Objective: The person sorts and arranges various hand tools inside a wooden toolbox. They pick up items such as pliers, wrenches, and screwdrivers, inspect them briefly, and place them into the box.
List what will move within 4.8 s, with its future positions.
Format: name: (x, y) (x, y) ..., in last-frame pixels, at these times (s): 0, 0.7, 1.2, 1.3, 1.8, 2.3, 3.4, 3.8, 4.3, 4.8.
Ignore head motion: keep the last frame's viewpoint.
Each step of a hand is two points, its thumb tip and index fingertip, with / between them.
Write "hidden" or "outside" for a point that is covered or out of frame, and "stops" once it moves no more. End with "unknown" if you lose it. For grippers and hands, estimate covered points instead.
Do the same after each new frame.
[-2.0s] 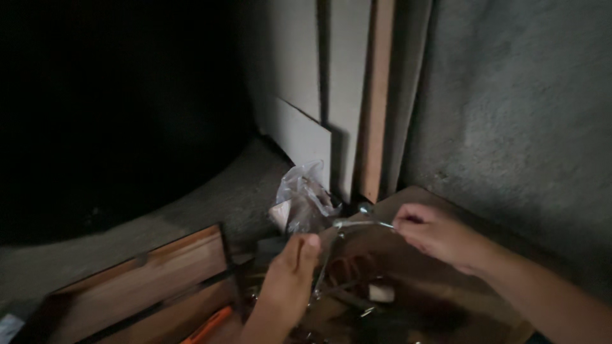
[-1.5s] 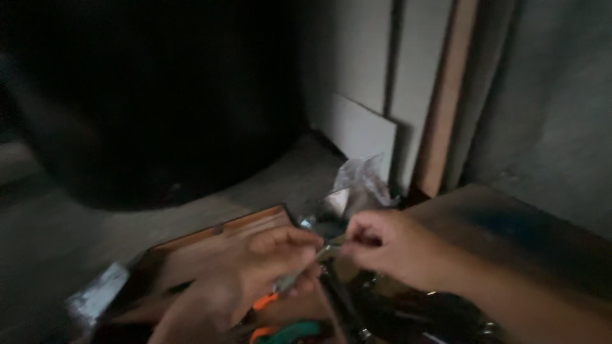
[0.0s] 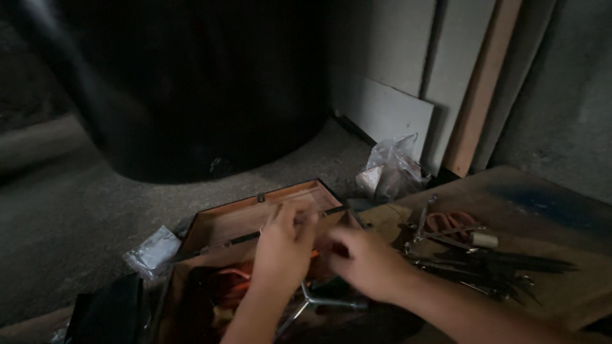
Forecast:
long ring spanner: (422, 220) (422, 220) (422, 220) (422, 220) (429, 225) (429, 224) (431, 189) (329, 224) (257, 317) (275, 285)
left hand: (312, 219)/(304, 208) (313, 237)/(304, 224) (391, 206)/(380, 203) (416, 202)/(408, 205) (429, 248)/(409, 248) (425, 241)/(411, 242) (423, 198)/(411, 192) (303, 240)/(292, 247) outside/(233, 342) (248, 314)/(244, 316)
right hand: (323, 261)/(319, 250) (348, 243)/(342, 232) (463, 196)/(450, 198) (486, 189)/(475, 189) (440, 206)/(434, 208) (443, 217)/(425, 207) (448, 197)/(439, 184) (364, 226)/(358, 217) (272, 316)/(275, 309) (325, 257)/(336, 266)

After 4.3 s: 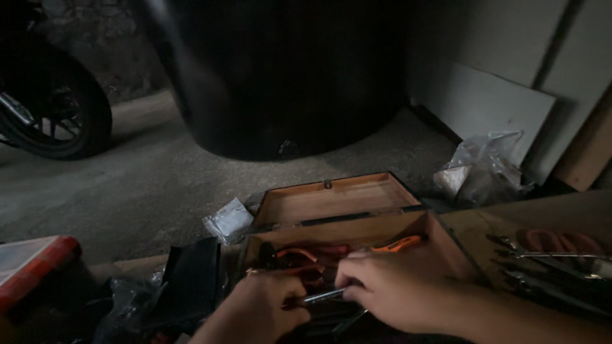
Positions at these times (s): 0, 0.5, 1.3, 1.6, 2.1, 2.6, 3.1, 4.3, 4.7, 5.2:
Y-shaped socket wrench: (356, 318) (356, 318) (356, 318) (356, 318) (386, 285) (393, 264) (383, 264) stops
long ring spanner: (323, 296) (338, 268) (334, 268) (330, 266) (331, 264) (324, 258) (325, 266) hidden hidden hidden
left hand: (302, 317)/(298, 314) (312, 291)/(307, 292) (310, 290)/(304, 289) (310, 287)/(303, 290) (311, 285)/(304, 288) (309, 279)/(307, 280) (304, 284)/(301, 283) (377, 323)/(371, 329) (373, 320)/(367, 326) (430, 218)/(421, 230)
right hand: (339, 298)/(342, 292) (398, 249)/(407, 261) (413, 278)/(420, 278) (402, 288)/(417, 281) (408, 278)/(405, 279) (405, 269)/(406, 263) (407, 241)/(403, 237) (436, 319)/(477, 328) (429, 323)/(458, 330) (496, 205)/(496, 220)

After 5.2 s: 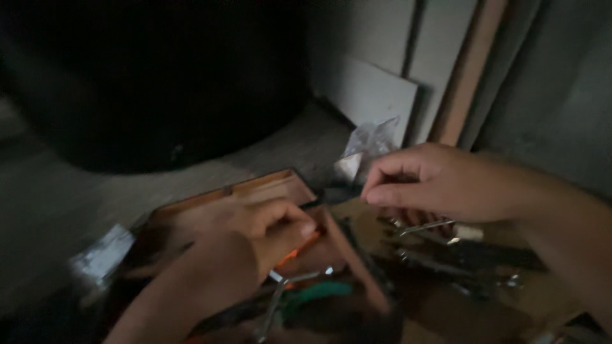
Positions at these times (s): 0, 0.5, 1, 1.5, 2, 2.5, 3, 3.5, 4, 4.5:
slim silver spanner: (427, 226) (419, 227) (414, 228) (400, 198) (314, 241) hidden hidden hidden hidden hidden
left hand: (313, 224)/(311, 235) (402, 217)/(396, 219) (399, 246)/(386, 241) (380, 199)/(373, 210) (287, 256)/(288, 259) outside outside (240, 268)/(242, 262) (377, 225)/(370, 221) (391, 254)/(388, 246)
right hand: (374, 200)/(378, 213) (442, 205)/(437, 210) (442, 240)/(436, 231) (425, 209)/(421, 212) (353, 237)/(354, 240) (314, 334)/(325, 334) outside (327, 255)/(328, 257) (417, 197)/(416, 204) (453, 251)/(457, 250)

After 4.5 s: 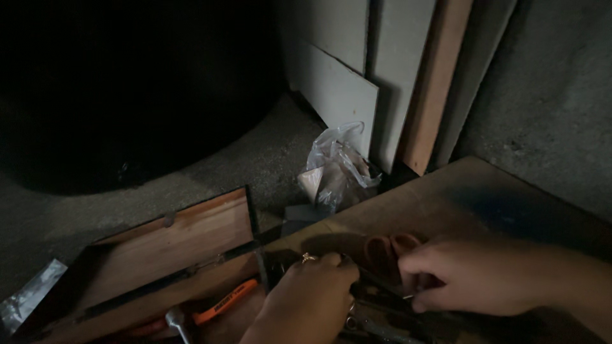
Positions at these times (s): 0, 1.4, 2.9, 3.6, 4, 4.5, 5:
flat steel spanner: hidden hidden (363, 268) (168, 253) (120, 311) (130, 340) (133, 327)
left hand: (348, 303)/(347, 287) (291, 260)/(296, 261) (315, 252)/(317, 239) (74, 255)/(99, 255) (80, 306)/(95, 305) (82, 341)/(93, 341) outside
right hand: (418, 311)/(426, 305) (324, 255)/(329, 246) (325, 248)/(333, 244) (202, 263)/(206, 258) (113, 335)/(118, 328) outside/(148, 336) (150, 333)/(152, 324)

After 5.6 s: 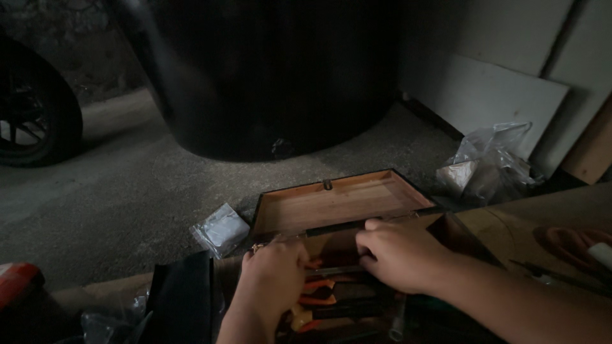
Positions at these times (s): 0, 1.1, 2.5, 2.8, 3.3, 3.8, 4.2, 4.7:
Y-shaped socket wrench: (399, 311) (399, 311) (390, 250) (406, 239) (395, 244) (376, 267) (386, 271) (382, 271)
flat steel spanner: (335, 270) (343, 310) hidden hidden hidden hidden hidden hidden
left hand: (296, 265)/(302, 267) (303, 253)/(300, 254) (362, 267)/(355, 271) (371, 253)/(363, 258) (369, 236)/(371, 236) (348, 253)/(352, 248) (372, 265)/(353, 254) (389, 285)/(359, 254)
right hand: (363, 267)/(367, 260) (376, 304)/(380, 301) outside (460, 238)/(478, 245) (423, 274)/(425, 277) (404, 308)/(389, 303) (427, 270)/(416, 264) (418, 258)/(416, 256)

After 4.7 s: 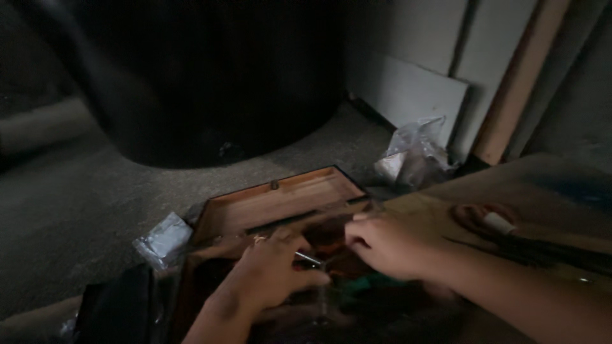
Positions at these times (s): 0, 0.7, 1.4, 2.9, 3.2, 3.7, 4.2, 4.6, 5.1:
shiny open-end spanner: (493, 264) (493, 264) (493, 264) (470, 213) (452, 176) (331, 288) hidden hidden hidden
left hand: (327, 277)/(303, 251) (345, 197)/(335, 213) (451, 231)/(450, 224) (442, 196)/(439, 205) (441, 182)/(430, 191) (288, 309)/(285, 311) (277, 341)/outside (273, 343)/outside outside
right hand: (355, 249)/(354, 247) (417, 206)/(401, 200) (538, 238)/(525, 241) (475, 176)/(465, 175) (481, 165)/(476, 164) (378, 283)/(376, 276) (382, 320)/(380, 316) (370, 326)/(372, 313) (371, 327)/(364, 315)

